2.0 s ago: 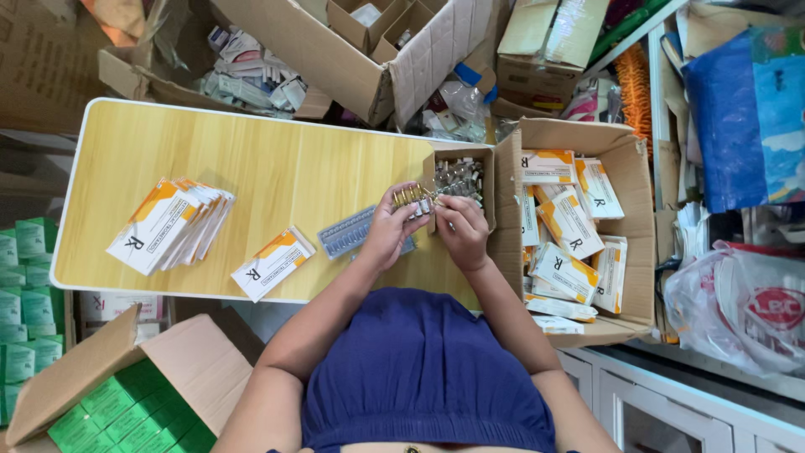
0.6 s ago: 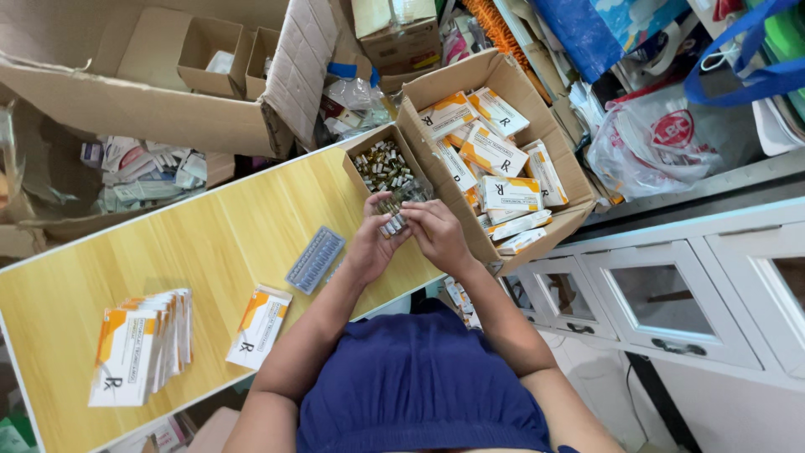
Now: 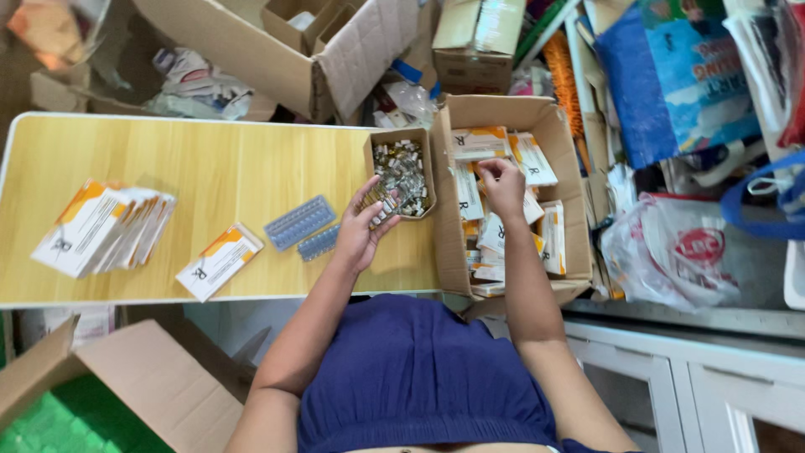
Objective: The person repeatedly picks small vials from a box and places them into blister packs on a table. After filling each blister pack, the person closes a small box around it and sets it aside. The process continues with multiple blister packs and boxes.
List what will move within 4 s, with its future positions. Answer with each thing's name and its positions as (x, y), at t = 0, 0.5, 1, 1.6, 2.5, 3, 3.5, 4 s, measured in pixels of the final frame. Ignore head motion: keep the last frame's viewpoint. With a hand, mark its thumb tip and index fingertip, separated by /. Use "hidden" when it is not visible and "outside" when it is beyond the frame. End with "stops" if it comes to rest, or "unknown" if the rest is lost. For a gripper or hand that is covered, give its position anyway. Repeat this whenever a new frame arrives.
clear plastic blister tray: (384, 208) (366, 205) (342, 202) (362, 201) (347, 209) (324, 196) (314, 187) (304, 192)
small amber glass vial: hidden hidden hidden hidden hidden (374, 160) (323, 192) (319, 195)
left hand: (378, 207)/(376, 180) (357, 215)/(350, 198) (333, 209)/(323, 198) (351, 204)/(342, 189) (344, 203)/(343, 185) (317, 195)/(312, 177) (316, 188)/(316, 169) (300, 192)/(298, 174)
right hand: (482, 168)/(480, 164) (412, 180)/(411, 181) (387, 185)/(378, 179) (383, 218)/(369, 209) (424, 143)/(421, 142) (378, 166)/(373, 159) (331, 206)/(327, 194) (396, 178)/(388, 175)

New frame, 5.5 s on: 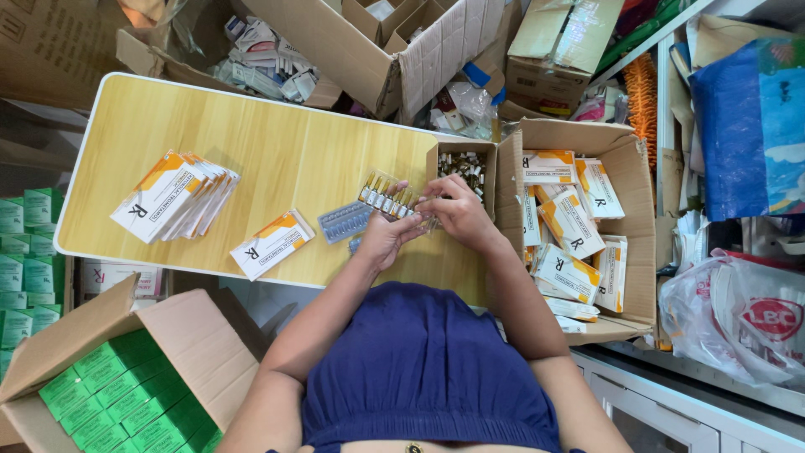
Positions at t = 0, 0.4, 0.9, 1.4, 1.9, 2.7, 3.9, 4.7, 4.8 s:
clear plastic blister tray: (395, 203) (397, 204) (391, 200) (389, 199) (392, 199) (377, 192) (385, 192) (384, 209) (381, 211)
small amber glass vial: (402, 208) (404, 209) (397, 206) (396, 206) (397, 205) (381, 199) (387, 201) hidden hidden
small amber glass vial: (416, 205) (417, 208) (405, 210) (404, 208) (406, 208) (390, 203) (394, 206) hidden hidden
small amber glass vial: hidden hidden hidden (447, 192) (422, 206) (398, 206) (401, 210) hidden hidden
small amber glass vial: hidden hidden hidden hidden hidden (460, 197) (412, 213) hidden hidden
left hand: (417, 217)/(404, 183) (420, 219)/(406, 185) (414, 216)/(398, 183) (412, 215)/(396, 183) (415, 219)/(376, 178) (404, 213)/(390, 186) (413, 221)/(389, 186) (305, 250)/(306, 219) (303, 246)/(305, 221)
right hand: (434, 209)/(423, 208) (438, 210)/(425, 209) (454, 186)/(445, 181) (450, 193)/(448, 191) (433, 204)/(432, 197) (461, 207)/(459, 203) (423, 212)/(434, 193) (413, 210)/(412, 215) (410, 211)/(409, 216)

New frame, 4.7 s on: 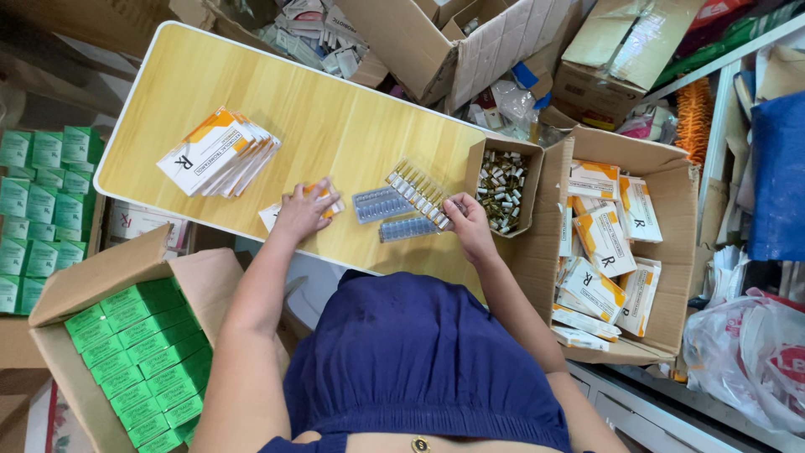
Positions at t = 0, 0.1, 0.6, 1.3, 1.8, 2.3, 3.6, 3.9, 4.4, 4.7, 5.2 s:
clear plastic blister tray: (420, 195) (417, 196) (389, 199) (375, 197) hidden hidden hidden hidden hidden hidden (367, 206)
white and orange Rx box: (302, 208) (302, 206) (309, 201) (322, 204) (341, 212) (332, 222) (313, 226) (321, 213) (310, 195) (318, 197) (294, 226)
left hand: (331, 223)/(337, 193) (331, 219)/(337, 195) (336, 217)/(349, 206) (351, 224)/(368, 217) (372, 234)/(390, 230) (361, 244)/(384, 236) (361, 229)/(369, 227) (338, 221)/(342, 188) (358, 212)/(368, 210) (362, 219)/(366, 218) (327, 236)/(348, 220)
right hand: (448, 201)/(446, 206) (446, 202)/(443, 206) (410, 192)/(413, 190) (372, 206)/(369, 195) (384, 224)/(372, 208) (393, 230)/(381, 223) (374, 217)/(372, 212) (366, 208)/(359, 197) (369, 194)/(367, 194) (374, 193)/(375, 193) (406, 195)/(413, 185)

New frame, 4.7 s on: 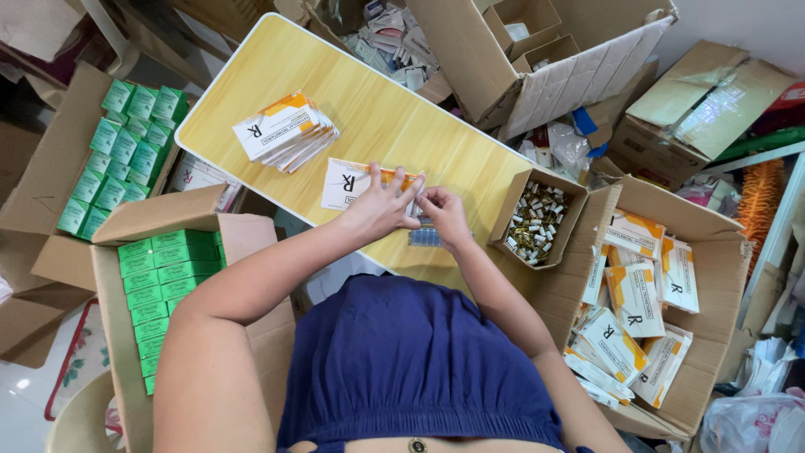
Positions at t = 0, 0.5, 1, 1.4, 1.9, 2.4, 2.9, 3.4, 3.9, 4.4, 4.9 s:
white and orange Rx box: (370, 187) (340, 211) (347, 214) (347, 214) (349, 208) (356, 208) (356, 207) (355, 205) (363, 210) (369, 208) (372, 212)
left hand: (403, 218)/(406, 219) (366, 229)/(388, 218) (372, 233)/(393, 223) (372, 232)/(391, 225) (375, 229)/(395, 222) (379, 233)/(403, 228) (380, 233)/(405, 205) (377, 232)/(397, 193) (387, 235)/(406, 195) (390, 235)/(411, 192) (397, 239)/(415, 193)
right hand: (418, 197)/(419, 198) (448, 207)/(456, 199) (435, 224)/(420, 199) (427, 217)/(415, 192) (424, 221)/(411, 195) (430, 232)/(407, 210) (428, 230)/(405, 206) (423, 230)/(402, 215) (422, 229)/(410, 212) (421, 225)/(422, 193) (424, 217)/(426, 189)

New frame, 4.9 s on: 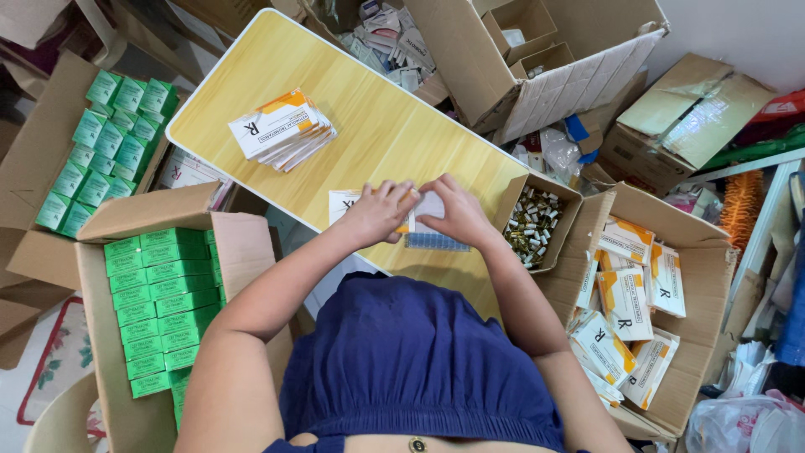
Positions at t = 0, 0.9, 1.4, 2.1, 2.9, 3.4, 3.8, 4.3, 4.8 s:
white and orange Rx box: (371, 211) (394, 193) (430, 191) (430, 193) (321, 118) (270, 121) (274, 127) stops
stack of bluish blister trays: (413, 215) (413, 215) (413, 215) (413, 215) (413, 215) (414, 211) (428, 212) (442, 212) (466, 214)
left hand: (394, 239)/(413, 194) (425, 218)/(419, 175) (448, 211)/(428, 158) (450, 215)/(432, 154) (346, 148)/(326, 88) (306, 141)/(295, 84) (411, 182)/(414, 142) (434, 227)/(442, 198) (468, 225)/(461, 196)
right hand: (422, 218)/(425, 190) (433, 207)/(428, 184) (456, 192)/(459, 169) (453, 195)/(452, 183) (438, 206)/(441, 180) (418, 215)/(417, 197) (458, 210)/(466, 190) (526, 254)/(533, 242) (481, 214)/(490, 189)

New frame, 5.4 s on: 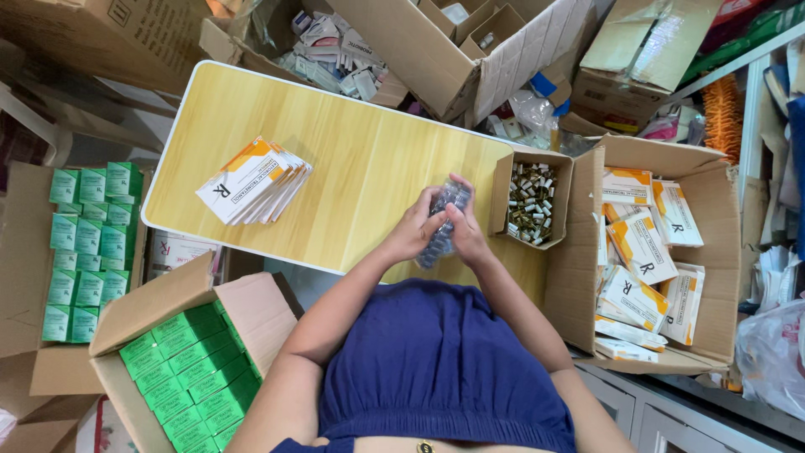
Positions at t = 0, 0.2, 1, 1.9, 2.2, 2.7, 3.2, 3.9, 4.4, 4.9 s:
stack of bluish blister trays: (445, 216) (448, 218) (429, 174) (456, 208) stops
clear plastic blister tray: hidden hidden (351, 214) (437, 237) (466, 245) (486, 254) (490, 255) (517, 245) (512, 248) (488, 252)
small amber glass vial: hidden hidden hidden hidden (501, 198) (529, 223) (528, 233) (520, 232) (509, 240) hidden
left hand: (448, 211)/(442, 190) (445, 213)/(448, 204) (331, 182)/(341, 186) (427, 213)/(417, 196) (461, 221)/(451, 201) (496, 233)/(503, 209) (490, 217)/(499, 223) (499, 222)/(519, 219) (506, 243)/(523, 220) (462, 255)/(472, 228)
right hand: (448, 206)/(454, 176) (448, 202)/(459, 177) (417, 182)/(432, 152) (529, 179)/(526, 176) (517, 196)/(514, 191) (543, 212)/(539, 205) (541, 222)/(531, 217) (531, 231)/(530, 226) (518, 239)/(520, 230) (525, 211)/(522, 212)

